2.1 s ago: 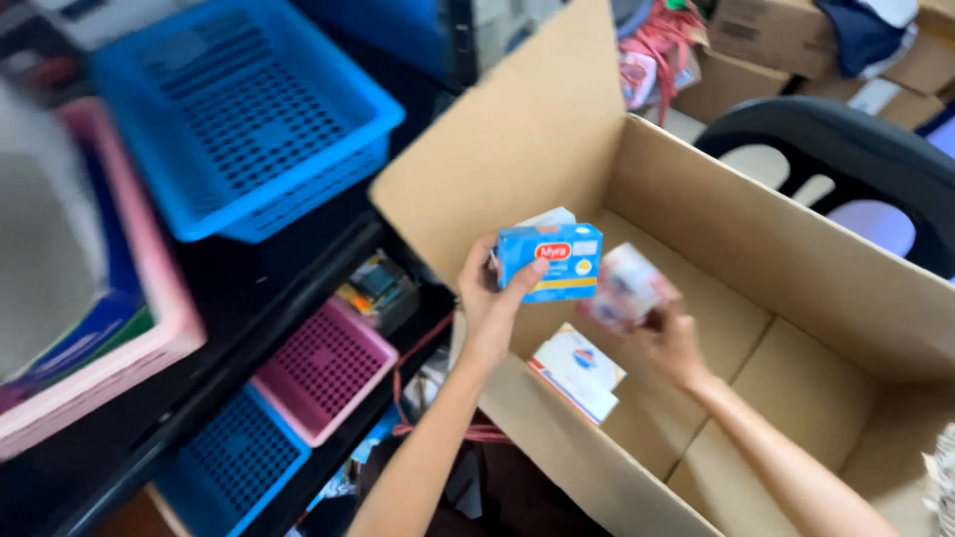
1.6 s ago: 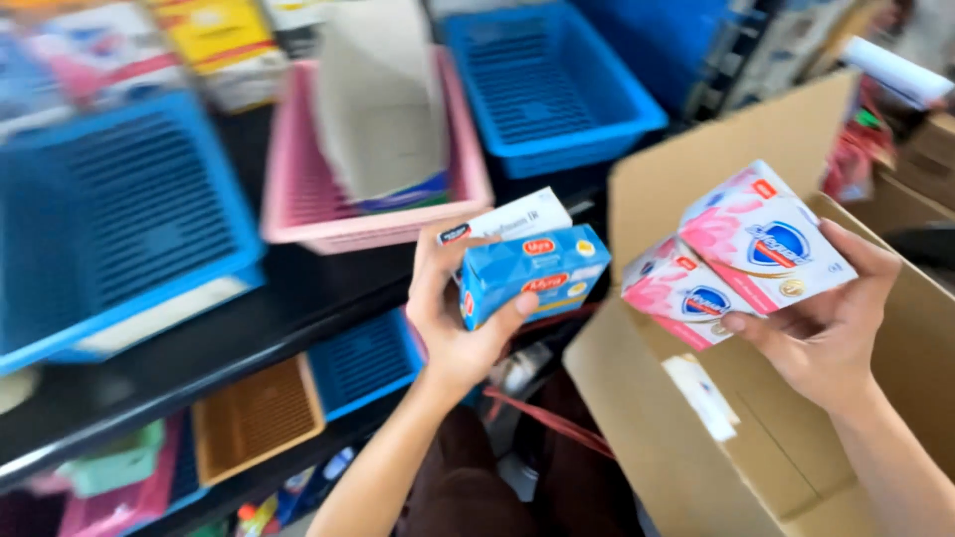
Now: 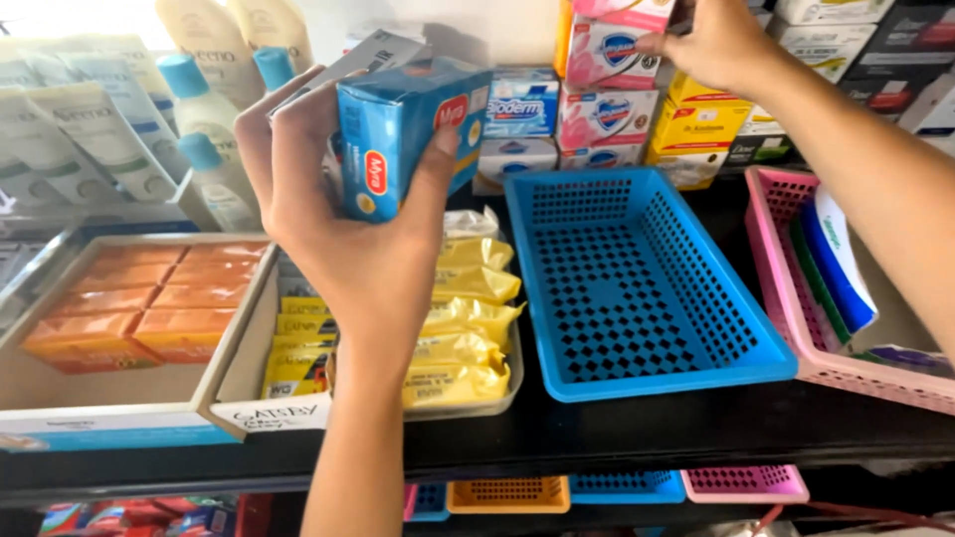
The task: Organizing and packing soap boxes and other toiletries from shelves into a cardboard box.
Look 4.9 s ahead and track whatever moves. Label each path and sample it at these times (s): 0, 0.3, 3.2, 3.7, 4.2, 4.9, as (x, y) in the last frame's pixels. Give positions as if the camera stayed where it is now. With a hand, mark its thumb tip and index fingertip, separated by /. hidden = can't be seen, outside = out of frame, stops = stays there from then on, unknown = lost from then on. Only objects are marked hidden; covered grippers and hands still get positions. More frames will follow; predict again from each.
blue Myra soap box: (415, 134) (404, 131) outside hidden hidden hidden
white Dr. Kaufmann soap box: (355, 63) (359, 54) (400, 142) (417, 146) (515, 99) (540, 122)
pink Safeguard soap box: (612, 54) (554, 37) (525, 41) stops
pink Safeguard soap box: (622, 7) hidden outside outside hidden hidden
left hand: (441, 133)/(360, 104) (430, 126)/(350, 101) (421, 166)/(373, 110) (422, 180)/(393, 88) (443, 148)/(425, 100) (518, 136)/(488, 154)
right hand: (634, 46)/(650, 8) (574, 30)/(586, 15) unknown

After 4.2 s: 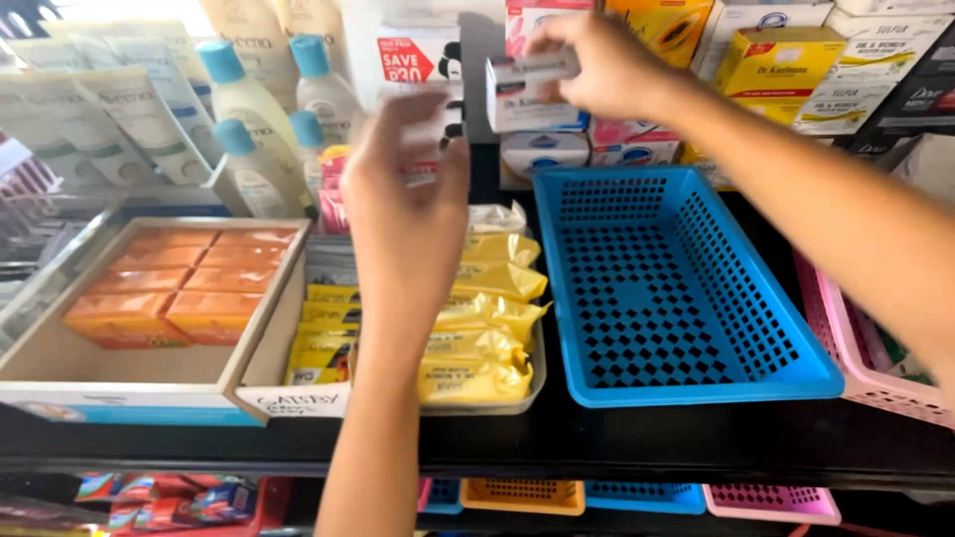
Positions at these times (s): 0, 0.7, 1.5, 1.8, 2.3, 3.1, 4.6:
white Dr. Kaufmann soap box: (533, 92) (557, 116) stops
white and gold Safeguard soap box: hidden hidden hidden hidden hidden outside (850, 488)
left hand: (457, 141)/(440, 93) (529, 130)/(499, 147) outside outside outside outside outside/(899, 379)
right hand: (540, 96)/(525, 57) (701, 147)/(713, 118) outside outside outside outside outside

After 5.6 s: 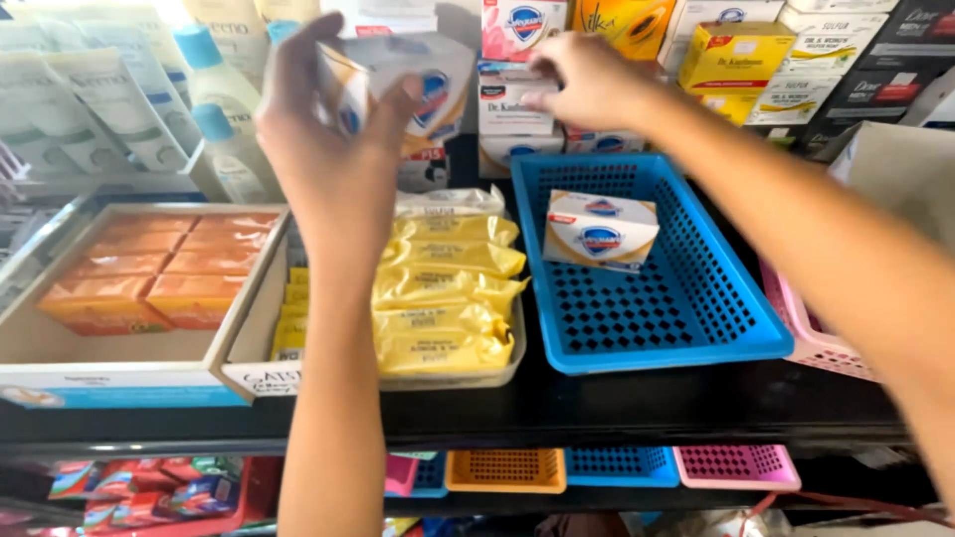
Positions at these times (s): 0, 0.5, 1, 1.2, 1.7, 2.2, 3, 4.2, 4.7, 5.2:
white Dr. Kaufmann soap box: (515, 103) (526, 71) (621, 43) (617, 42) (649, 41) stops
white and gold Safeguard soap box: (600, 231) (600, 231) (600, 231) (600, 231) (609, 168) (527, 109) (529, 104) (529, 104) hidden hidden
white and gold Safeguard soap box: (400, 92) (419, 120) (416, 120) (419, 118) (426, 123) (429, 128) (513, 47) (570, 22) stops
left hand: (411, 87)/(344, 33) (432, 112)/(372, 55) (428, 114)/(373, 63) (427, 116)/(369, 54) (439, 121)/(379, 54) (440, 132)/(381, 67) (391, 111)/(367, 70) (565, 102)/(515, 11) (622, 53)/outside outside
right hand: (531, 113)/(527, 89) (547, 98)/(532, 65) (644, 29)/(633, 31) (628, 30)/(627, 35) (617, 183)/(608, 138) (543, 110)/(544, 86) (529, 39)/(522, 6) (875, 255)/(871, 199) outside outside

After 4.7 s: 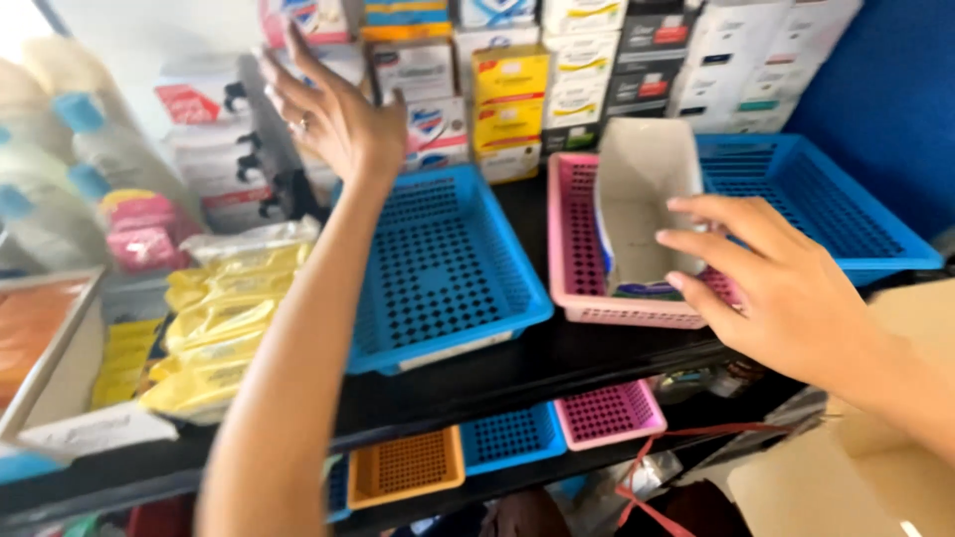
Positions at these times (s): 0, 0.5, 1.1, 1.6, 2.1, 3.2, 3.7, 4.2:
white LS BL soap box: hidden outside outside outside outside outside (674, 268) (249, 212)
white LS BL soap box: hidden hidden hidden outside outside outside (679, 354) (315, 218)
white LS BL soap box: hidden hidden hidden outside outside (908, 522) (659, 421) (482, 232)
left hand: (393, 95)/(269, 28) (914, 399)/(862, 394) outside outside outside outside (649, 316)/(613, 282) (167, 151)/(145, 140)
right hand: (678, 281)/(669, 241) (898, 412)/(902, 377) outside outside outside outside (724, 399)/(698, 342) (510, 219)/(505, 179)

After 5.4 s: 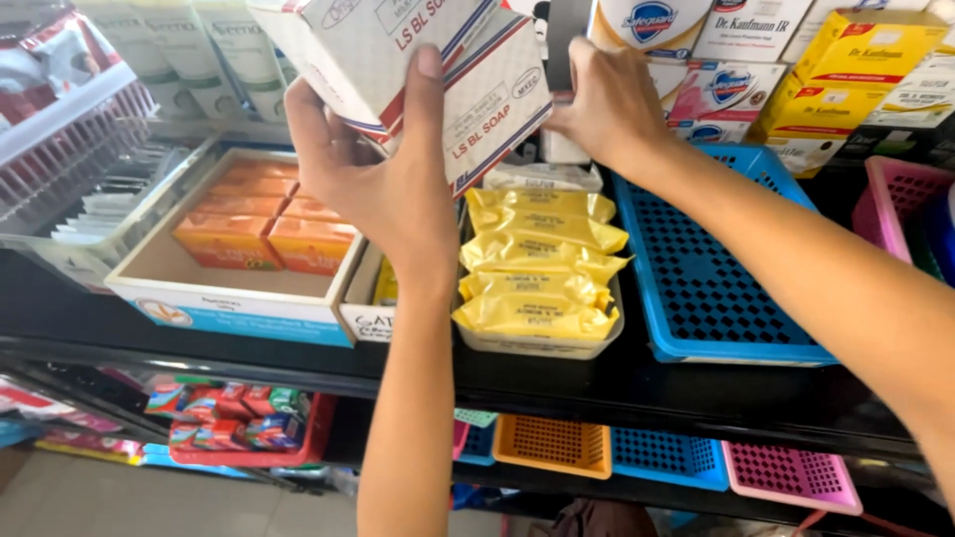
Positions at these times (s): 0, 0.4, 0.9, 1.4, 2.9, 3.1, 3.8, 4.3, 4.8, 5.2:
white LS BL soap box: (380, 37) (384, 39) (367, 50) (328, 36) (312, 47) (315, 56) (336, 50) stops
white LS BL soap box: (485, 107) (486, 112) (477, 115) (462, 106) (455, 114) (456, 114) (462, 120) (466, 131) stops
left hand: (425, 62)/(367, 64) (430, 60)/(372, 64) (414, 62)/(354, 63) (374, 64)/(329, 65) (358, 72)/(310, 69) (356, 73)/(310, 68) (369, 75)/(331, 72) (386, 82)/(335, 70) (372, 78)/(335, 76) (375, 80)/(332, 76)
right hand: (523, 110)/(580, 86) (548, 128)/(565, 116) (533, 131)/(575, 111) (518, 98)/(537, 75) (538, 122)/(575, 107) (574, 172)/(553, 144) (565, 147)/(552, 130) (546, 143)/(548, 141) (494, 120)/(492, 81) (509, 88)/(508, 67)

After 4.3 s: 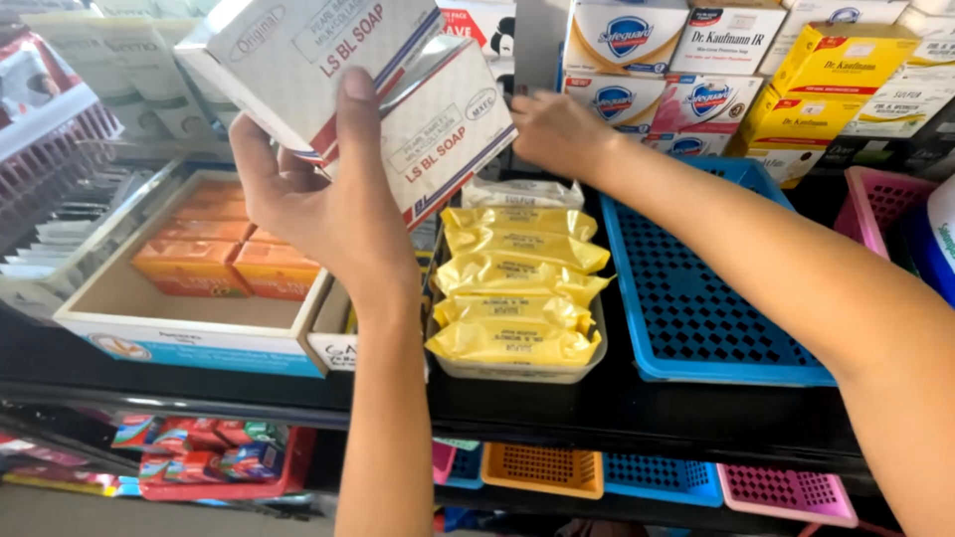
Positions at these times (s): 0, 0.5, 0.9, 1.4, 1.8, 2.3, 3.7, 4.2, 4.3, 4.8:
white LS BL soap box: (309, 60) (305, 57) (306, 53) (395, 64) (541, 36) hidden (533, 97) stops
white LS BL soap box: (440, 131) (434, 129) (434, 129) (468, 171) (442, 151) (441, 154) (544, 24) (528, 42) (531, 40) (542, 34)
left hand: (354, 82)/(302, 72) (340, 79)/(302, 78) (343, 81)/(300, 78) (408, 90)/(368, 78) (396, 89)/(281, 59) (398, 92)/(305, 72) (360, 113)/(337, 91) (373, 115)/(368, 91) stops
right hand: (529, 142)/(531, 140) (475, 120)/(472, 82) (489, 88)/(488, 67) (482, 26)/(466, 26) (592, 11)/(594, 29) unknown

